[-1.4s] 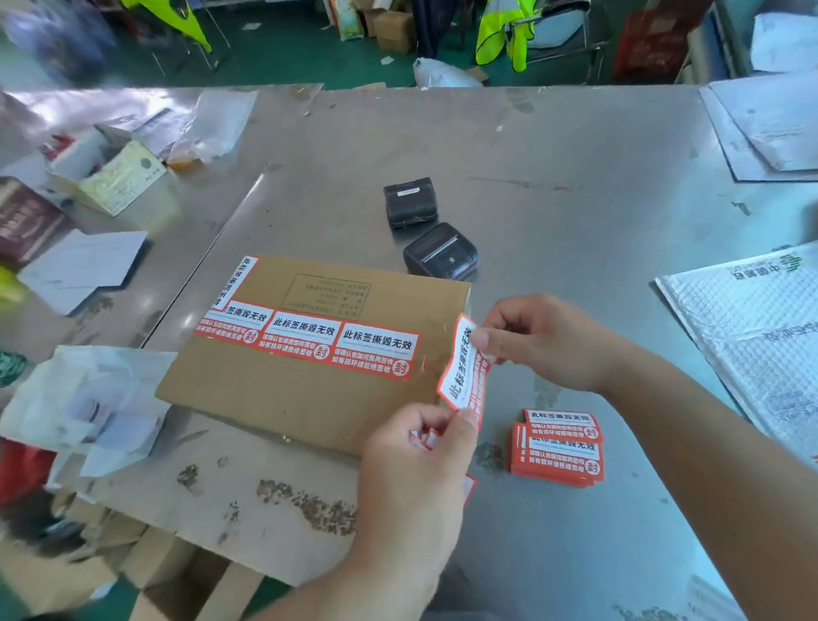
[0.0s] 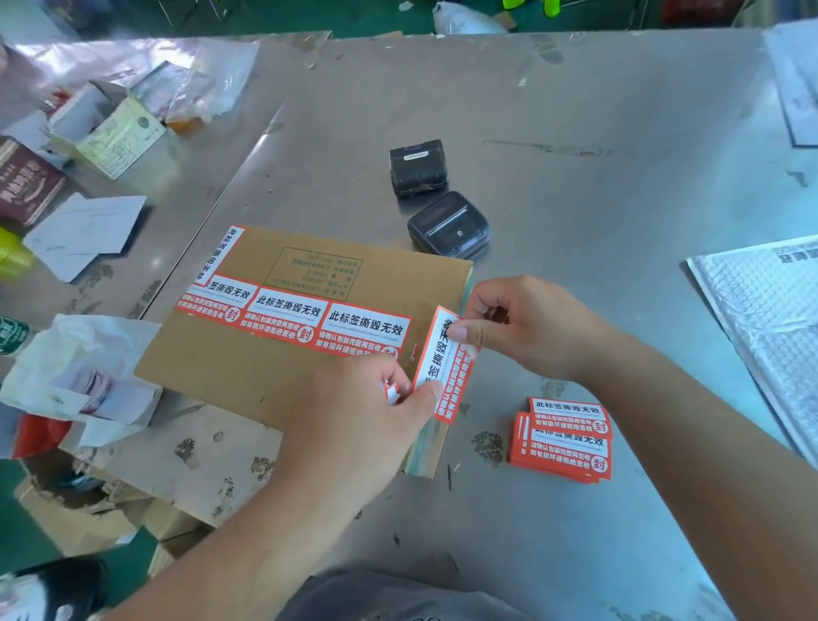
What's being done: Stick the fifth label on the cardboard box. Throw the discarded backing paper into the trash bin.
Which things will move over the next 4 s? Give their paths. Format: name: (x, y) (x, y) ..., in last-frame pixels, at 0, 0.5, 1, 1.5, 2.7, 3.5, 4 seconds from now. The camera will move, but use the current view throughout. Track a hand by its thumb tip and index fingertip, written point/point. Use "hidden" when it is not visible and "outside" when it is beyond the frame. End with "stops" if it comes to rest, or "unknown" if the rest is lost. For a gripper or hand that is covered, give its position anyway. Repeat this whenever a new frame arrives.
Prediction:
red and white seal label: (446, 364) (444, 361) (438, 364) (440, 353) (435, 362) (426, 382) (429, 379)
white label backing paper: (391, 392) (394, 387) hidden hidden (380, 372) (351, 411) (294, 401)
left hand: (441, 376)/(399, 408) (441, 372)/(398, 400) (444, 380)/(375, 404) (455, 353)/(386, 368) (431, 376)/(437, 315) (394, 429)/(419, 398) (322, 318)/(332, 335)
right hand: (448, 328)/(476, 337) (444, 328)/(471, 330) (448, 328)/(468, 332) (435, 356)/(466, 325) (438, 351)/(461, 350) (429, 393)/(438, 409) (469, 379)/(455, 409)

